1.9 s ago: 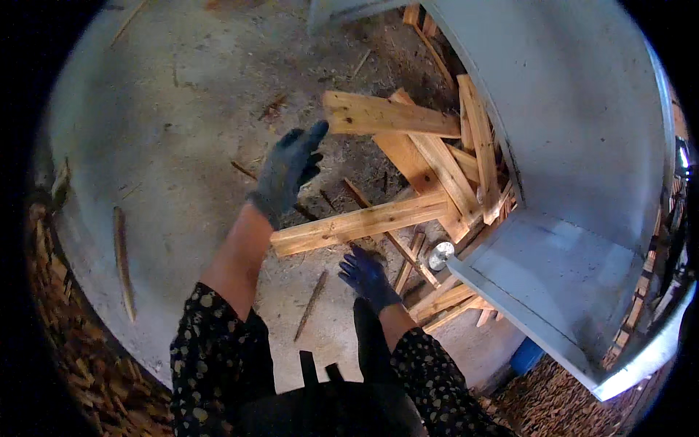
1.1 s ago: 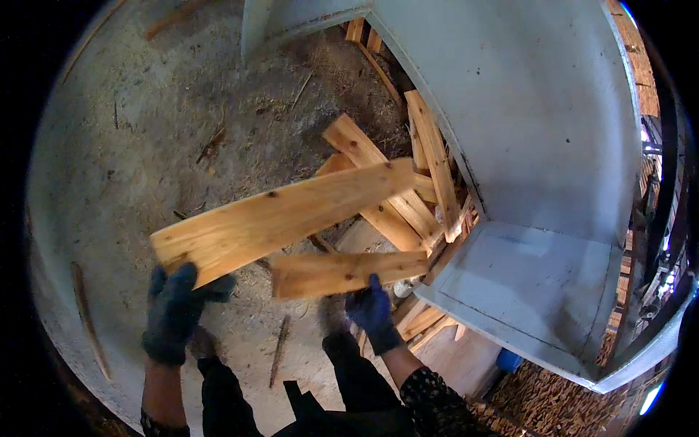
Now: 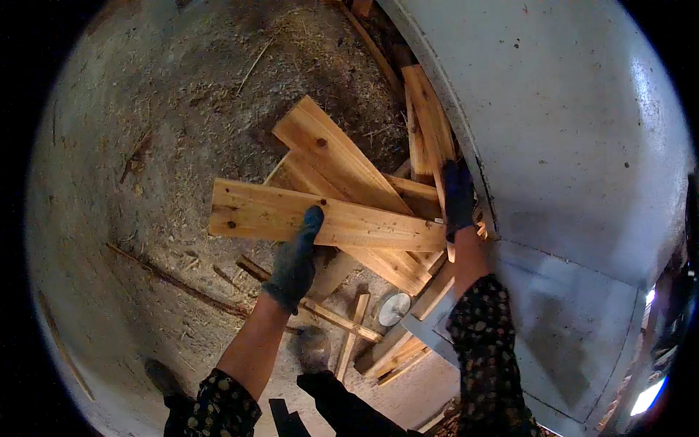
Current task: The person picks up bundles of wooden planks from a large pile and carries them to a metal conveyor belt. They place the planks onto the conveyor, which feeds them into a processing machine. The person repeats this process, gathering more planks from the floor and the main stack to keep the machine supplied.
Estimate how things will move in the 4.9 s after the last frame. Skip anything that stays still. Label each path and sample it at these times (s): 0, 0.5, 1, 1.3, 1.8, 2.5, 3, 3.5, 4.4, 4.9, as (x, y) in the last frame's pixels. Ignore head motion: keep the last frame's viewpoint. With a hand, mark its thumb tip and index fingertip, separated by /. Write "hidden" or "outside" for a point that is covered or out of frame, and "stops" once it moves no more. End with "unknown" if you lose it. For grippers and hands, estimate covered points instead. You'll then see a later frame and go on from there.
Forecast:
first bundle of light wooden planks: (325, 221) (331, 213) (295, 230) (247, 265) (214, 323) (219, 320) (215, 316) (193, 311) (224, 359) outside
dark weathered plank: (336, 271) (336, 271) (336, 271) (336, 271) (336, 271) (345, 205) (362, 225) (339, 225) stops
left hand: (307, 211)/(321, 208) (317, 227)/(323, 217) (255, 255)/(274, 242) (213, 305)/(231, 283) (170, 349)/(162, 338) (157, 342)/(166, 322) (160, 341)/(177, 321) (171, 348)/(189, 331) (223, 377)/(228, 363) outside/(226, 427)
right hand: (442, 168)/(446, 159) (428, 154)/(438, 144) (348, 212)/(344, 208) (302, 239)/(301, 243) (212, 298)/(218, 278) (331, 213)/(364, 198) (360, 201)/(374, 198) (261, 327)/(272, 284) (265, 358)/(274, 333) (268, 425)/(276, 401)

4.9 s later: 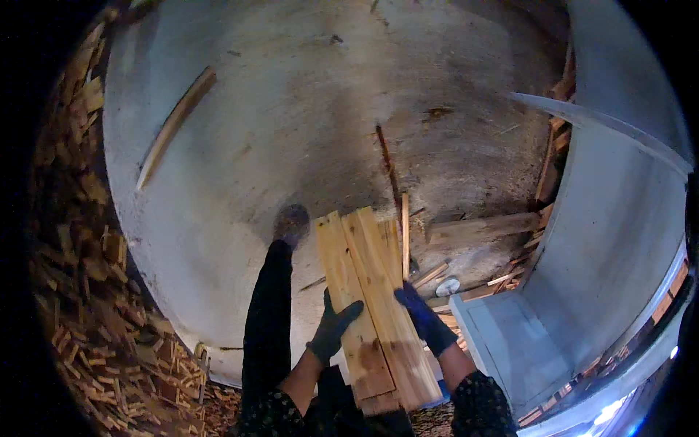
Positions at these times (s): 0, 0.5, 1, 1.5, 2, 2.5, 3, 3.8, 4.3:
first bundle of light wooden planks: (371, 306) (362, 310) hidden hidden hidden hidden outside outside outside
left hand: (361, 305)/(345, 287) (373, 370)/(329, 314) unknown
right hand: (398, 297)/(391, 289) (414, 343)/(412, 310) unknown

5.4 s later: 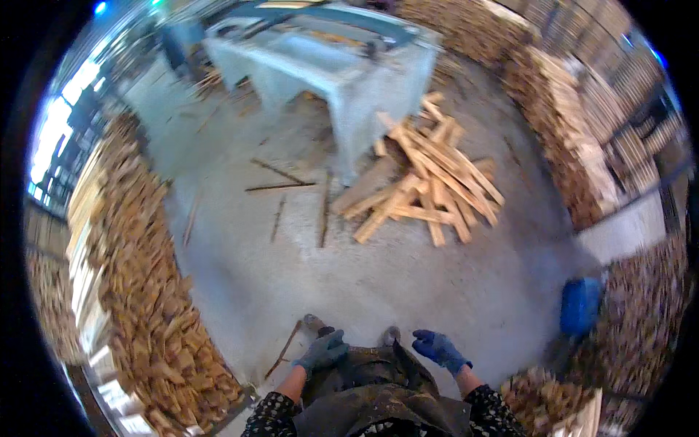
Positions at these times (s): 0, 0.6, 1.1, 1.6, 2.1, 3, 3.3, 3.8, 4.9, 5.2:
second bundle of light wooden planks: (459, 184) (459, 184) (459, 184) (459, 184) (459, 184) (459, 184) (467, 195) (464, 212) (461, 221) (462, 219)
left hand: (346, 350)/(342, 336) (376, 300)/(371, 302) (421, 229)/(413, 232) (467, 246)/(459, 245) (496, 246)/(490, 238) (452, 208)/(450, 212) (459, 233)/(453, 219) (465, 223)/(455, 218) (467, 227)/(464, 233) (463, 222)/(466, 225)
right hand: (414, 347)/(417, 336) (451, 346)/(449, 341) (496, 252)/(493, 246) (523, 216)/(517, 213) (528, 223)/(524, 223) (499, 207)/(498, 211) (475, 173)/(476, 170) (484, 205)/(482, 204) stops

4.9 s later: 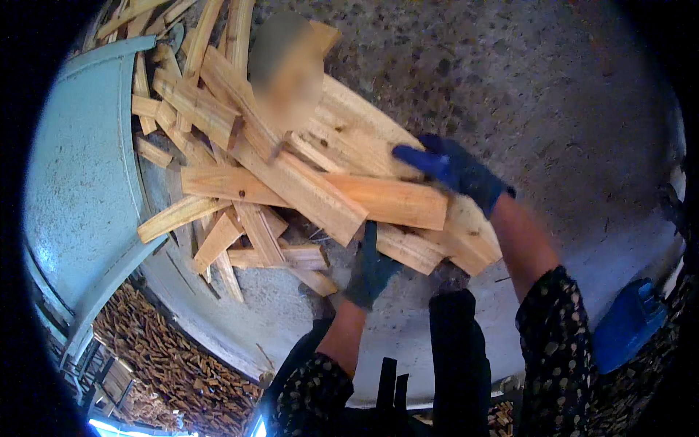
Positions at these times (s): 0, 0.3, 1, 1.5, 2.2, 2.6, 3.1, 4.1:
second bundle of light wooden planks: (366, 191) (366, 185) (369, 212) (350, 258) outside (344, 430) (363, 390) outside
left hand: (370, 231)/(382, 219) (350, 228)/(374, 211) (341, 256)/(367, 245) (325, 288)/(360, 270) outside/(413, 428) (370, 416)/(373, 378) (364, 394)/(365, 362) outside
right hand: (398, 156)/(404, 153) (408, 174)/(410, 159) (401, 224)/(400, 202) (380, 297)/(396, 230) outside (390, 422)/(406, 388) (398, 407)/(398, 388) unknown

